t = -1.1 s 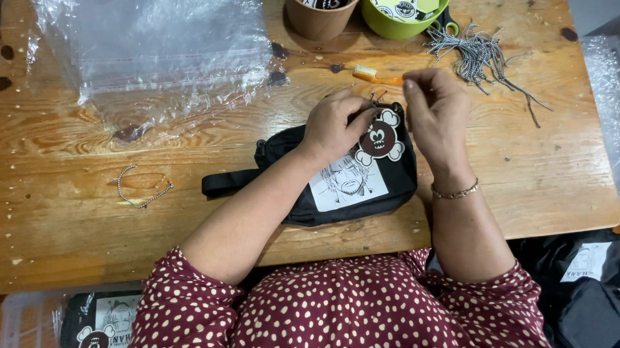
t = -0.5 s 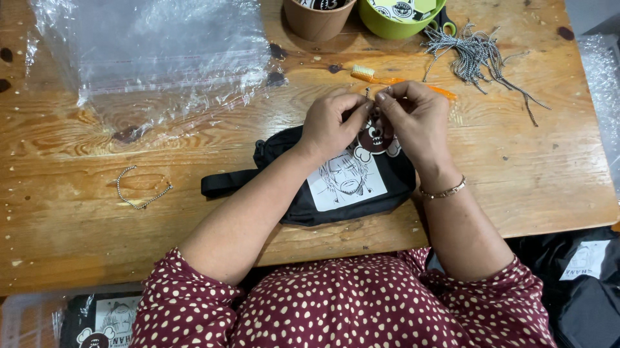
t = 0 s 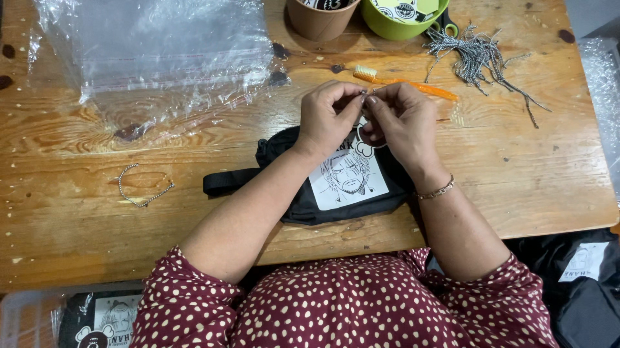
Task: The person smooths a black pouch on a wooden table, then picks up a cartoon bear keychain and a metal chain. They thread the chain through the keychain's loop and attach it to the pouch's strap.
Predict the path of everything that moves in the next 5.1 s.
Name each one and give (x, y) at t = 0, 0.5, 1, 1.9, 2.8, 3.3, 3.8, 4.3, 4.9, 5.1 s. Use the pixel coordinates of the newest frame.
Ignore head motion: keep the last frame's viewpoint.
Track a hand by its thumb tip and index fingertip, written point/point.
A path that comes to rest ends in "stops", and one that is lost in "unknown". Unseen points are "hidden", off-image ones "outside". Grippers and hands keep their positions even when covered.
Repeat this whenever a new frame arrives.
left hand: (365, 97)/(367, 92) (367, 96)/(370, 92) (371, 93)/(372, 90) (374, 105)/(374, 99) (373, 109)/(375, 108) (368, 99)/(377, 104) (371, 105)/(377, 105) (370, 106)/(375, 108) (377, 113)/(374, 110) (373, 110)/(374, 112)
right hand: (370, 98)/(371, 99) (372, 98)/(368, 98) (372, 103)/(369, 103) (376, 106)/(373, 104) (384, 106)/(383, 102) (372, 106)/(367, 106) (375, 103)/(369, 104) (376, 102)/(371, 103) (380, 107)/(382, 106) (376, 107)/(377, 107)

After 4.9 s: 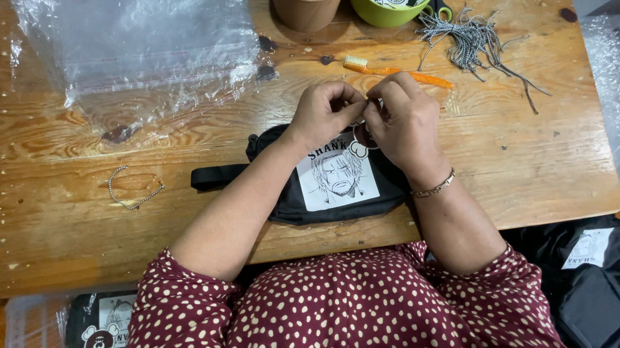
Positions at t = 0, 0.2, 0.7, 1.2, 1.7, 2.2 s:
left hand: (368, 106)/(365, 103) (364, 102)/(365, 105) (361, 94)/(367, 96) (364, 97)/(368, 97) (365, 103)/(368, 90) (367, 110)/(367, 95)
right hand: (370, 100)/(372, 99) (366, 100)/(366, 100) (363, 98)/(358, 99) (363, 96)/(360, 96) (372, 97)/(369, 90) (368, 98)/(366, 92)

